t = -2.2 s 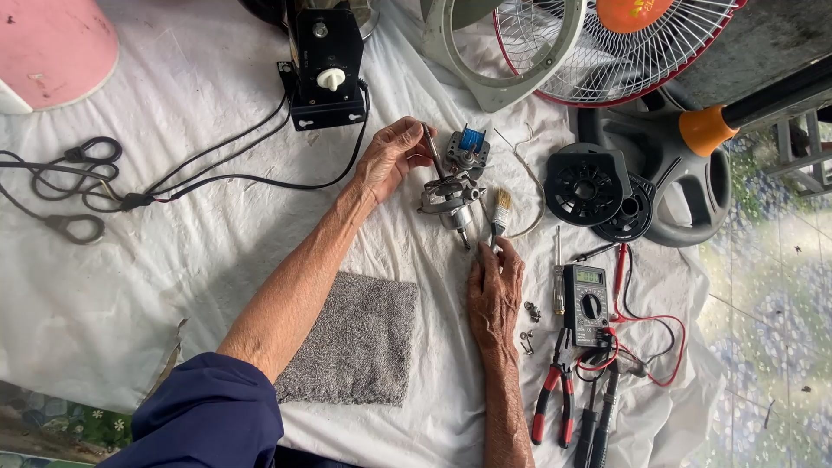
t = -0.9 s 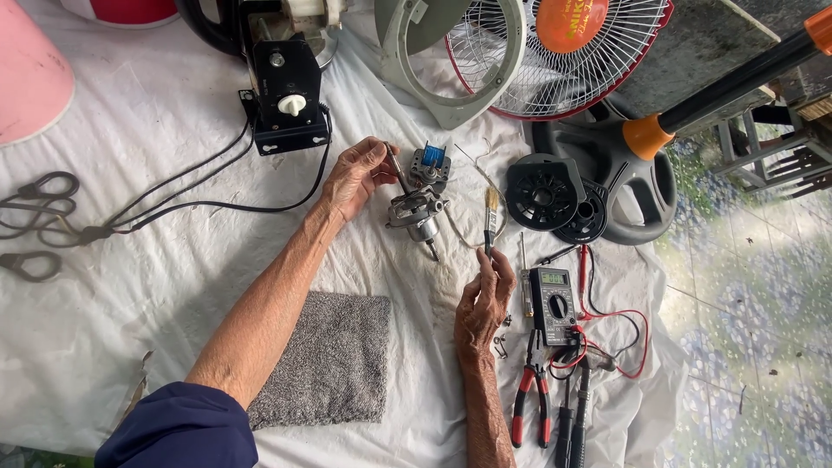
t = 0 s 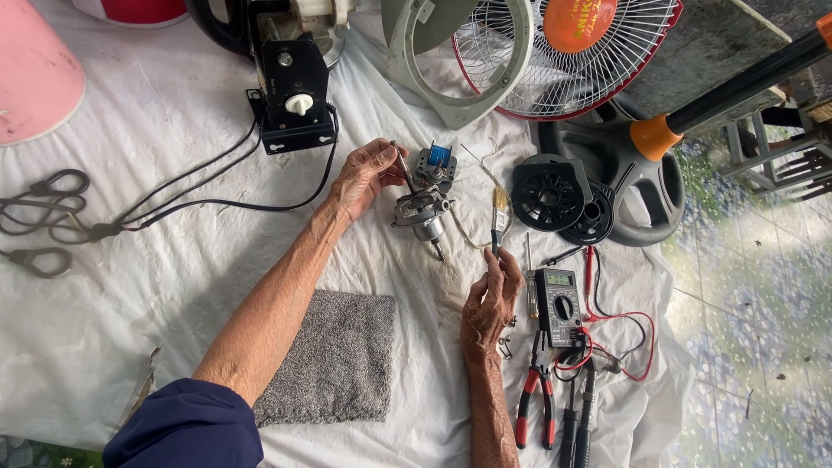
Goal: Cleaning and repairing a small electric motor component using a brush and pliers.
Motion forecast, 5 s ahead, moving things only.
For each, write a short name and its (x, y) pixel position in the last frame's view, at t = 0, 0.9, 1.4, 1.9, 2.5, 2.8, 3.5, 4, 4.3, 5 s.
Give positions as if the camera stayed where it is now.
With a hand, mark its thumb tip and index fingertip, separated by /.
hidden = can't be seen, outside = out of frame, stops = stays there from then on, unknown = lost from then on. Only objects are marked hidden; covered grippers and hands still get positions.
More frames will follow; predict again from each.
small paintbrush with black handle: (498, 225) (477, 233) (474, 233) (474, 233) (473, 236) (470, 236) (471, 238) (474, 237) stops
left hand: (393, 149)/(396, 155) (399, 153)/(403, 157) (402, 154)/(407, 156) (403, 155)/(406, 156) (401, 157)/(401, 159) (402, 156)/(402, 159) stops
right hand: (488, 274)/(485, 249) (473, 278)/(468, 251) (468, 276)/(464, 252) (467, 276)/(463, 253) (495, 269)/(491, 255) (474, 267)/(479, 255) (469, 268)/(476, 253) (470, 273)/(479, 253) (472, 274)/(479, 256) (491, 273)/(494, 252)

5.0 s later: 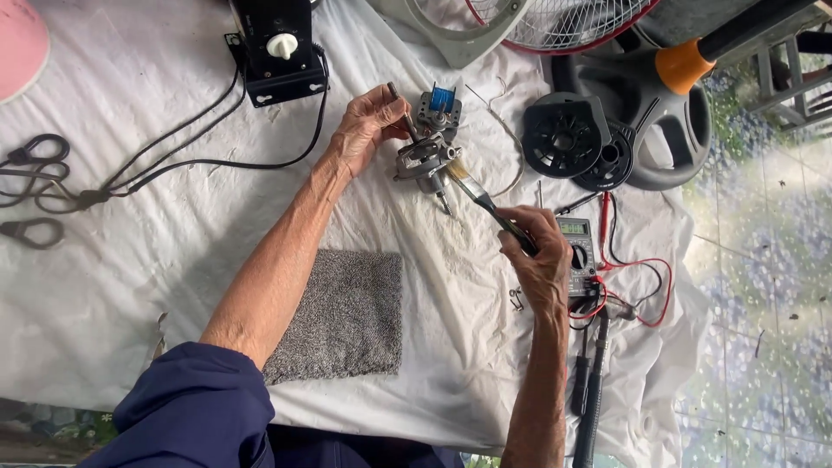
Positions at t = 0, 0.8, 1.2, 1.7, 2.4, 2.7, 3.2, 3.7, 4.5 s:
small paintbrush with black handle: (484, 200) (474, 184) (483, 191) stops
right hand: (498, 237)/(501, 214) (473, 191)/(480, 185) (501, 203)/(510, 200) (473, 220)/(483, 200) (465, 236)/(472, 205) (463, 237)/(470, 207) stops

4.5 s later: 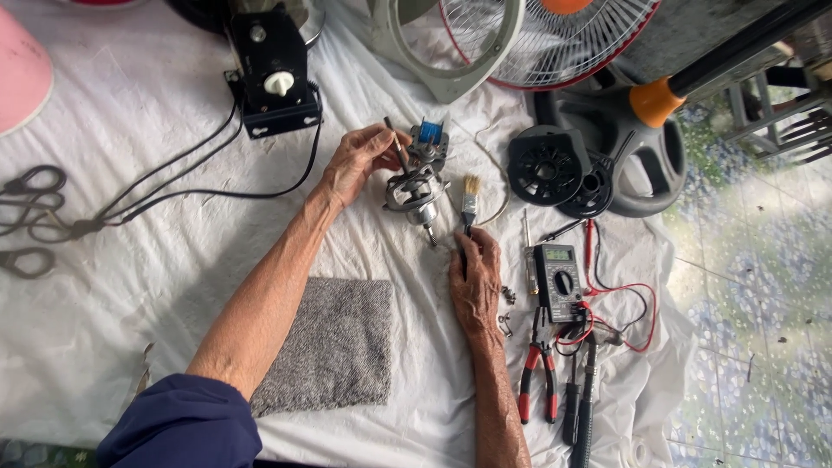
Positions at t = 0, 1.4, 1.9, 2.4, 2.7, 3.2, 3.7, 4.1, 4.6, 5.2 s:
left hand: (391, 133)/(404, 141) (414, 207)/(428, 162) (417, 207)/(430, 164) (419, 204)/(428, 165) (422, 200)/(426, 162) (419, 198)/(428, 161) (420, 186)/(428, 156) (418, 173)/(426, 159) stops
right hand: (452, 254)/(454, 234) (453, 254)/(457, 233) (430, 243)/(441, 234) stops

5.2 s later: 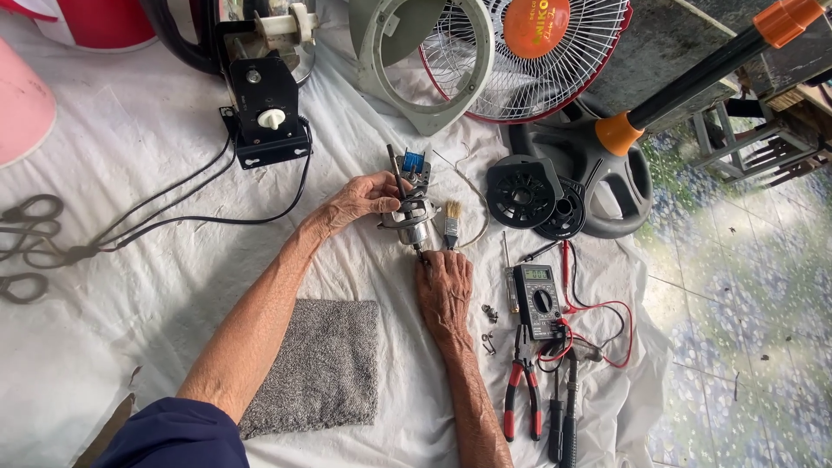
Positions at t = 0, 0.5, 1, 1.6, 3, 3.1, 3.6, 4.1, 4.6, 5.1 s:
silver metal motor with shaft: (408, 216) (407, 216) (406, 219) (406, 219) (402, 222) (401, 223) (398, 225) (395, 224) stops
small paintbrush with black handle: (451, 233) (451, 233) (451, 233) (451, 233) (452, 235) (452, 235) (452, 237) (432, 255) (435, 250) (462, 256)
left hand: (402, 203)/(409, 187) (401, 203)/(408, 188) (390, 185)/(405, 183) (378, 168)/(383, 139) (369, 162)/(376, 161) (370, 161)/(376, 162) (368, 163)/(374, 164) (366, 168)/(372, 168) stops
right hand: (416, 264)/(423, 261) (416, 263)/(421, 262) (414, 267)/(421, 261) (416, 265)/(423, 262) (439, 260)/(448, 247) (437, 260)/(448, 247) (463, 260)/(464, 242) (443, 274)/(447, 251) (444, 266)/(446, 258) (492, 278)/(488, 270)

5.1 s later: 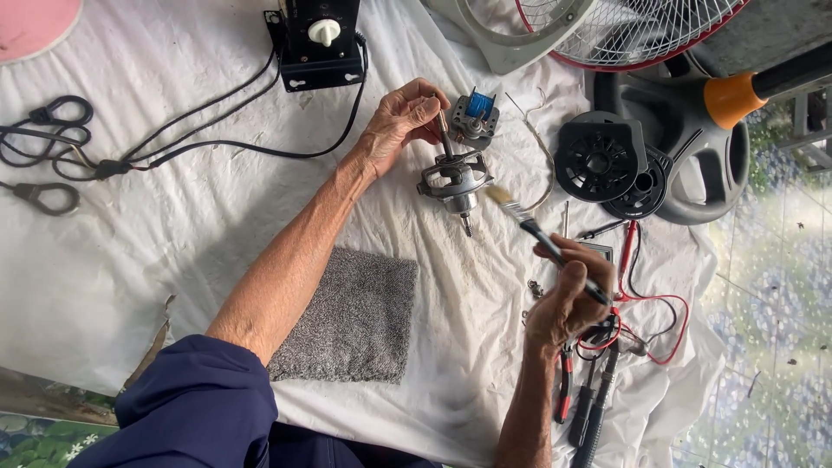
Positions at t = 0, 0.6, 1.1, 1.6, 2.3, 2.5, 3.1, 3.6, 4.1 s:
small paintbrush with black handle: (533, 227) (533, 209) stops
right hand: (577, 265)/(569, 253) (522, 261)/(508, 216) (414, 200)/(488, 142) (423, 202)/(481, 141) (454, 221)/(478, 197) stops

